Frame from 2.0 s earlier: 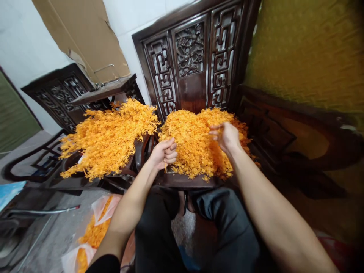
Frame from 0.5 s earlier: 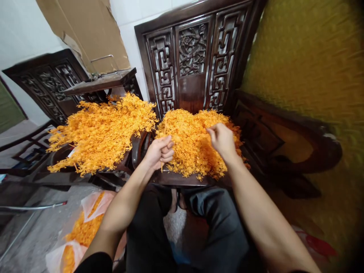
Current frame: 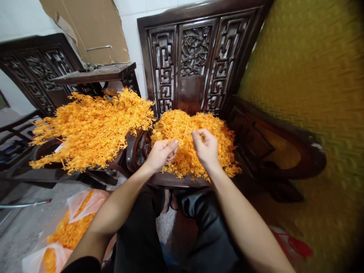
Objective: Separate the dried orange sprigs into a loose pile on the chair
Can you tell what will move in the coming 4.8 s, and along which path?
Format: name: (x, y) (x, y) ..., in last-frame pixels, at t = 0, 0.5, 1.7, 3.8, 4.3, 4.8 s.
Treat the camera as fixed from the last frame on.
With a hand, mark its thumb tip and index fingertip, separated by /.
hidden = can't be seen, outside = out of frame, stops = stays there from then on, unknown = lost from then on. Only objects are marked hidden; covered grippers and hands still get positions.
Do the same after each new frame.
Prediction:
dried orange sprig, mostly stripped: (180, 141) (168, 136) (187, 162) hidden hidden hidden
left hand: (177, 139)/(172, 152) (167, 138)/(161, 149) (175, 163)/(175, 166) unknown
right hand: (204, 125)/(204, 132) (192, 138)/(188, 132) (203, 154)/(200, 152) (209, 175)/(218, 158) (142, 126)/(145, 113) (143, 117)/(139, 110)

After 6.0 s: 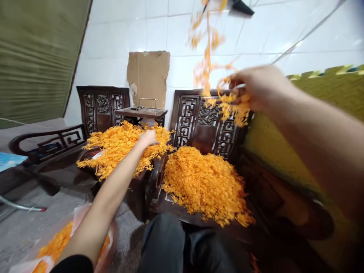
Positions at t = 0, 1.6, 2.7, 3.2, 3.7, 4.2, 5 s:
long branching dried orange sprig: (216, 85) (208, 185) (214, 201) (218, 210) (204, 160) (189, 160) (206, 172)
left hand: (163, 144)/(159, 134) (195, 180)/(187, 180) (206, 184)/(224, 182) (201, 197)/(200, 196) (201, 168)/(202, 179) (189, 163)/(192, 168) (199, 172)/(195, 177)
right hand: (229, 72)/(227, 80) (223, 194)/(230, 201) (203, 182)/(201, 184) (205, 206)/(208, 210) (199, 170)/(197, 164) (204, 168)/(203, 157) (221, 169)/(222, 171)

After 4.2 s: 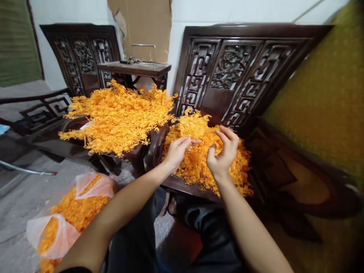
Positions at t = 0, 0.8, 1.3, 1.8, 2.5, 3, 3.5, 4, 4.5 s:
long branching dried orange sprig: (193, 132) (212, 147) (211, 147) (213, 148) (211, 153) (211, 154) (208, 151) (205, 150) (205, 154)
left hand: (192, 137)/(196, 142) (204, 148)/(199, 153) (205, 145)/(198, 150) (204, 143)/(198, 149) (204, 151)/(196, 156) (209, 157)/(202, 164) (204, 151)/(197, 156) (195, 147)/(190, 151) (198, 151)/(193, 157)
right hand: (212, 143)/(214, 128) (232, 144)/(232, 145) (229, 140)/(222, 135) (223, 136)/(226, 130) (251, 136)/(245, 139) (218, 137)/(214, 138) (219, 137)/(210, 140) (243, 133)/(231, 141) unknown

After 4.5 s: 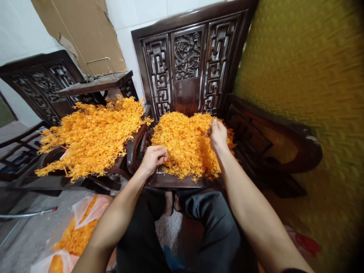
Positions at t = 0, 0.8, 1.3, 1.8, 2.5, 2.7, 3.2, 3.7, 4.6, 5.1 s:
long branching dried orange sprig: (177, 150) (179, 155) (174, 159) (177, 158) (179, 158) (181, 157) (180, 155) (177, 153) (176, 152) (170, 148)
left hand: (169, 150)/(167, 157) (175, 162)/(168, 169) (168, 166)/(165, 173) (171, 163)/(169, 171) (173, 158)/(171, 167) (176, 159)/(174, 167) (174, 154)/(172, 162) (172, 155)/(169, 162) (169, 153)/(165, 158) (162, 148)/(159, 153)

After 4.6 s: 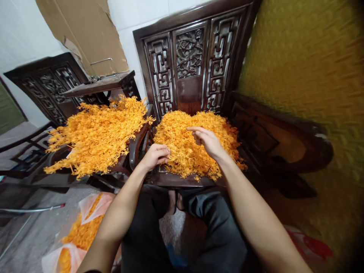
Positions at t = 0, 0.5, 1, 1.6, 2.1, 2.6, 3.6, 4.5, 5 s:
long branching dried orange sprig: (178, 152) (172, 148) (169, 146) (169, 145) (170, 144) (172, 145) (167, 141) (171, 142) (171, 141)
left hand: (171, 152)/(167, 157) (163, 147)/(160, 152) (157, 146)/(156, 154) (154, 144)/(151, 152) (157, 140)/(153, 149) (165, 143)/(162, 151) (153, 138)/(149, 144) (160, 140)/(155, 147) (161, 140)/(158, 147)
right hand: (193, 134)/(189, 135) (198, 131)/(195, 132) (200, 128)/(204, 133) (187, 127)/(192, 136) (179, 131)/(182, 136) unknown

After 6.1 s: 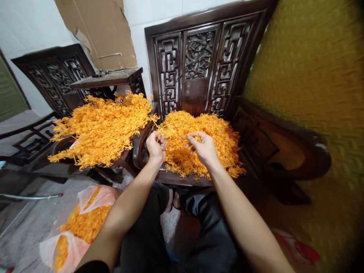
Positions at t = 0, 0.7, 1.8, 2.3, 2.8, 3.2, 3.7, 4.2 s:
long branching dried orange sprig: (169, 138) (172, 137) (171, 132) (179, 136) (163, 129) (166, 131) (172, 137) (185, 147)
left hand: (158, 132)/(157, 140) (166, 135)/(161, 144) (166, 132)/(163, 141) (174, 138)/(168, 145) (159, 132)/(156, 141) (162, 131)/(160, 140) (167, 140)/(162, 147) (174, 146)/(170, 157)
right hand: (187, 135)/(189, 136) (180, 135)/(182, 141) (188, 129)/(200, 118) (188, 130)/(190, 140) (197, 127)/(199, 126) (178, 131)/(176, 131) (183, 137)/(184, 138) (193, 130)/(198, 129)

